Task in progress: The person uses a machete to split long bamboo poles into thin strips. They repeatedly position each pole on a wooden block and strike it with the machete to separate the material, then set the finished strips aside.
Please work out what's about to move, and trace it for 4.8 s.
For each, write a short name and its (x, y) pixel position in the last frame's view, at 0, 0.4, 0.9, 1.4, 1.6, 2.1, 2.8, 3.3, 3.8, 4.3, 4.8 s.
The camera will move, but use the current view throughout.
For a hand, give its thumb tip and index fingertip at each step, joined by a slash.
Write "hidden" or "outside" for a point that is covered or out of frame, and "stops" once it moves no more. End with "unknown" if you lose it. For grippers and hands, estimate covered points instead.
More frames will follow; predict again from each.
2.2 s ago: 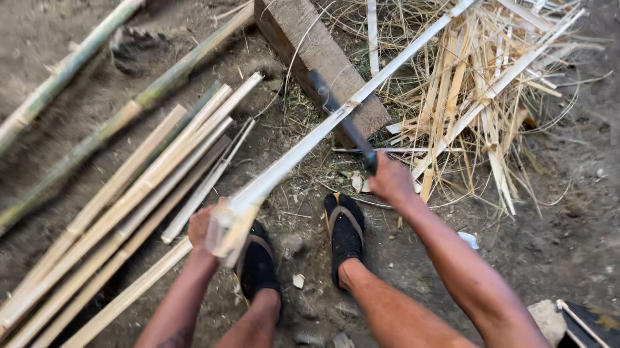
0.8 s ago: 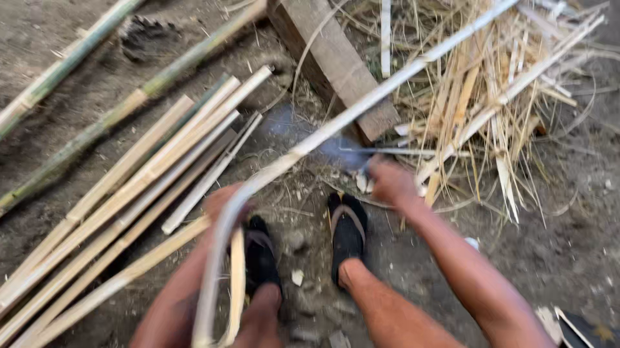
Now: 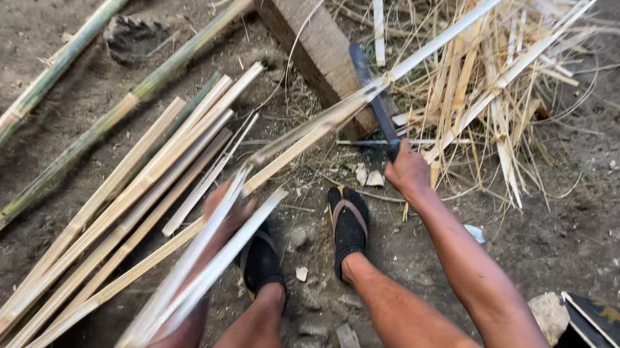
machete with dark handle: (376, 103) (366, 109) (348, 128) (401, 95) (396, 102) (372, 122) (317, 177) (387, 91) (406, 86) (467, 89) (304, 153)
long pale bamboo slat: (262, 178) (267, 178) (273, 173) (273, 159) (300, 152) (278, 173) (262, 183) (236, 184) (229, 200) (227, 191) (196, 213)
thin bent bamboo peeling: (232, 189) (267, 178) (254, 162) (241, 136) (241, 126) (218, 181) (215, 170) (203, 176) (196, 188) (205, 158) (217, 161)
left hand: (265, 195)/(252, 191) (246, 207)/(236, 202) (230, 212)/(224, 212) (245, 201)/(228, 199) (295, 170)/(281, 164) (234, 201)/(228, 202) (252, 191)/(246, 187) (223, 208)/(211, 207) (215, 222)/(196, 223) (212, 212)/(198, 210) (232, 175)/(212, 168)
right hand: (386, 173)/(396, 160) (387, 173)/(395, 159) (378, 182)/(385, 167) (412, 154)/(427, 143) (398, 154)/(417, 150) (378, 166)/(395, 160) (357, 187)/(367, 163) (384, 159)/(394, 144) (405, 131)/(427, 129) (444, 111)/(454, 129) (321, 195)/(338, 187)

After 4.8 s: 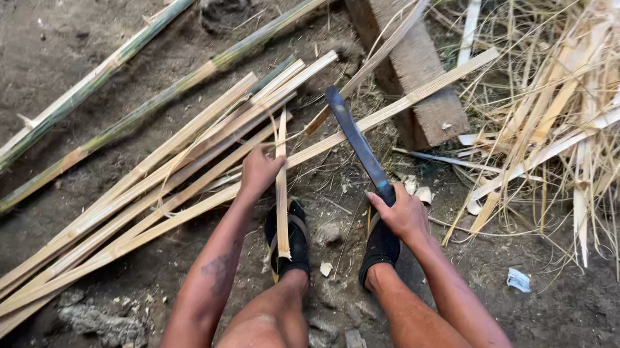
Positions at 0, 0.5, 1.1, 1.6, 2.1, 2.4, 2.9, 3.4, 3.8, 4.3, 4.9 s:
machete with dark handle: (362, 150) (418, 155) (443, 140) (502, 157) (431, 166) (471, 157) (498, 145) (446, 187) (455, 176) (476, 174) (431, 185)
long pale bamboo slat: (247, 184) (308, 130) stops
thin bent bamboo peeling: (276, 140) (299, 98) (378, 71) (370, 105) (345, 98) (337, 95) (332, 95) (433, 88) (415, 94) (483, 51) (414, 44)
left hand: (287, 156)/(269, 146) (313, 112)/(307, 113) (391, 71)/(388, 94) (395, 143)/(394, 154) (388, 148)/(386, 152) (390, 149)/(392, 152) (395, 149)/(396, 151) (490, 171)/(491, 112) (374, 104)/(406, 67) (473, 63)/(463, 82) (406, 80)/(405, 96)
right hand: (370, 195)/(389, 191) (395, 200)/(398, 206) (424, 183)/(432, 175) (448, 214)/(451, 211) (418, 213)/(420, 216) (430, 204)/(437, 203) (437, 206)/(441, 206) (424, 211)/(423, 220) (432, 215)/(429, 226) (436, 219)/(435, 226) (418, 227)/(425, 231)

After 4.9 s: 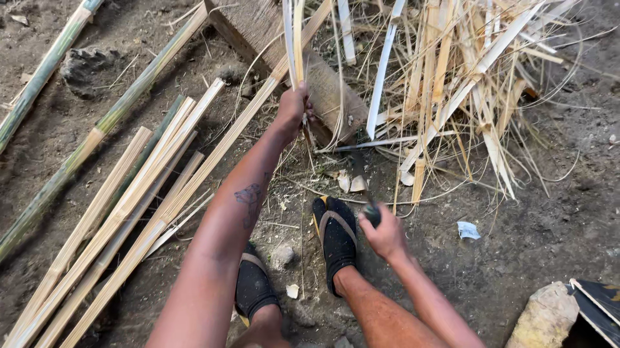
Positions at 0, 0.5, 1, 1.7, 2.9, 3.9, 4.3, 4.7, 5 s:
machete with dark handle: (360, 174) (389, 166) (371, 134) (369, 146) (318, 152) (292, 136) (277, 152) (271, 191) (278, 154)
long pale bamboo slat: (199, 177) (199, 177) (199, 177) (221, 187) (263, 149) (261, 143) (251, 146) (259, 150) (243, 156)
thin bent bamboo peeling: (295, 48) (415, 61) (346, 5) stops
left hand: (303, 83)/(308, 97) outside (193, 209)/(171, 189) (225, 200)/(191, 171) (262, 134)/(253, 127) (249, 211)/(246, 217) (244, 208)/(241, 214) (244, 211)/(238, 217) (229, 220)/(220, 228)
right hand: (362, 218)/(370, 219) (366, 215)/(367, 223) (363, 173)/(365, 181) (358, 198)/(361, 205) (341, 204)/(355, 185) (324, 185)/(347, 178) (315, 199)/(335, 188) (324, 203)/(343, 189) (316, 185)/(338, 177)

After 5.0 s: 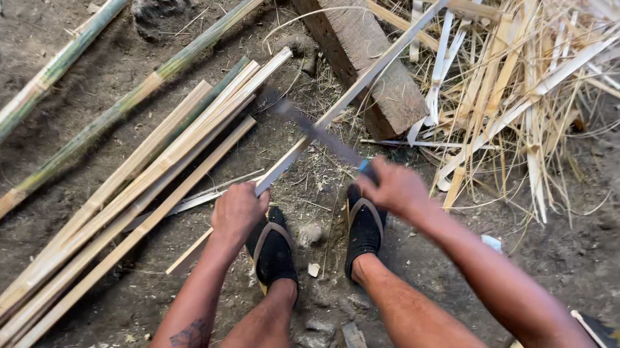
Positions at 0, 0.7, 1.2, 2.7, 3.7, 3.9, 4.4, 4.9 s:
machete with dark handle: (327, 140) (421, 61) (283, 147) (301, 138) (290, 175) (380, 83) (287, 154) (341, 108)
long pale bamboo slat: (310, 135) (292, 128) (305, 112) (304, 120) (296, 134) (290, 139) (301, 128) (292, 135)
left hand: (267, 193)/(254, 199) (184, 219)/(172, 220) (229, 179)/(221, 192) (244, 184)/(239, 187) (213, 209)/(206, 212) (192, 227)/(184, 229) (242, 187)/(235, 195) (222, 207)/(213, 214)
right hand: (360, 178)/(379, 175) (423, 103)/(442, 111) (310, 199)/(331, 188) (324, 195)/(346, 187) (340, 201)/(357, 190) (396, 127)/(419, 126) (320, 200)/(338, 188) (358, 158)/(379, 156)

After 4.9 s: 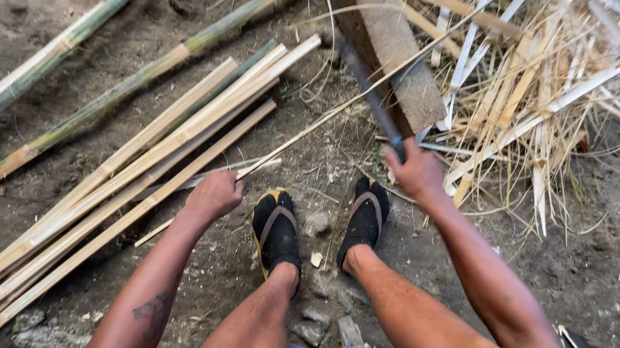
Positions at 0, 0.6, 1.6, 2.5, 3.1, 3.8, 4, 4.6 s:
machete with dark handle: (375, 102) (440, 84) (337, 165) (347, 154) (330, 160) (339, 148) (402, 100) (432, 94)
long pale bamboo slat: (320, 122) (323, 131) (318, 145) (312, 150) (311, 144) (299, 149) stops
left hand: (242, 184)/(232, 189) (286, 154)/(265, 133) (298, 165)/(286, 175) (299, 161)/(293, 164) (301, 156)/(290, 162) (279, 170)/(269, 175) (258, 180)/(247, 184) (251, 186)/(244, 184)
right hand: (385, 153)/(404, 155) (446, 135)/(465, 141) (380, 185)/(395, 173) (378, 191)/(396, 185) (373, 189)/(392, 187) (373, 188)/(391, 177) (415, 150)/(426, 144) (432, 140)/(450, 141)

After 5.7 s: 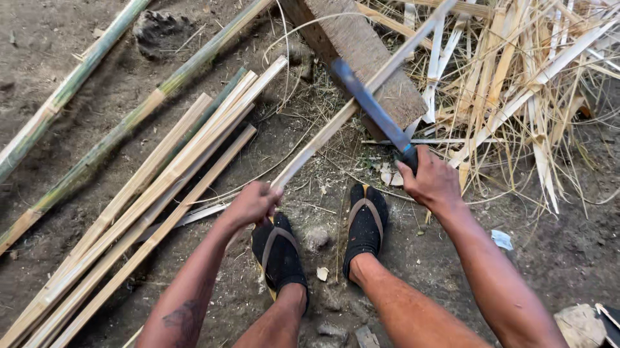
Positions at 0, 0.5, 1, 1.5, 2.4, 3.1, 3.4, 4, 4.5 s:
machete with dark handle: (377, 114) (301, 176) (371, 87) (430, 57) (297, 179) (317, 142) (398, 74) (399, 63) (384, 85)
long pale bamboo slat: (295, 164) (294, 162) (279, 165) (275, 161) (284, 168) (271, 169) (268, 173) (266, 160) (280, 146)
left hand: (282, 190)/(277, 204) (283, 180)/(279, 186) (257, 195)/(247, 207) (221, 223)/(207, 237) (275, 177)/(270, 180) (242, 200)/(232, 210) (210, 227)/(199, 237) (208, 216)/(195, 235) (325, 129)/(319, 137)
right hand: (395, 164)/(415, 157) (341, 203)/(358, 187) (378, 135)/(402, 136) (433, 101)/(449, 111) (338, 203)/(356, 191) (354, 179)/(371, 177) (414, 115)/(438, 118) (416, 106)/(440, 110) (396, 134)/(416, 137)

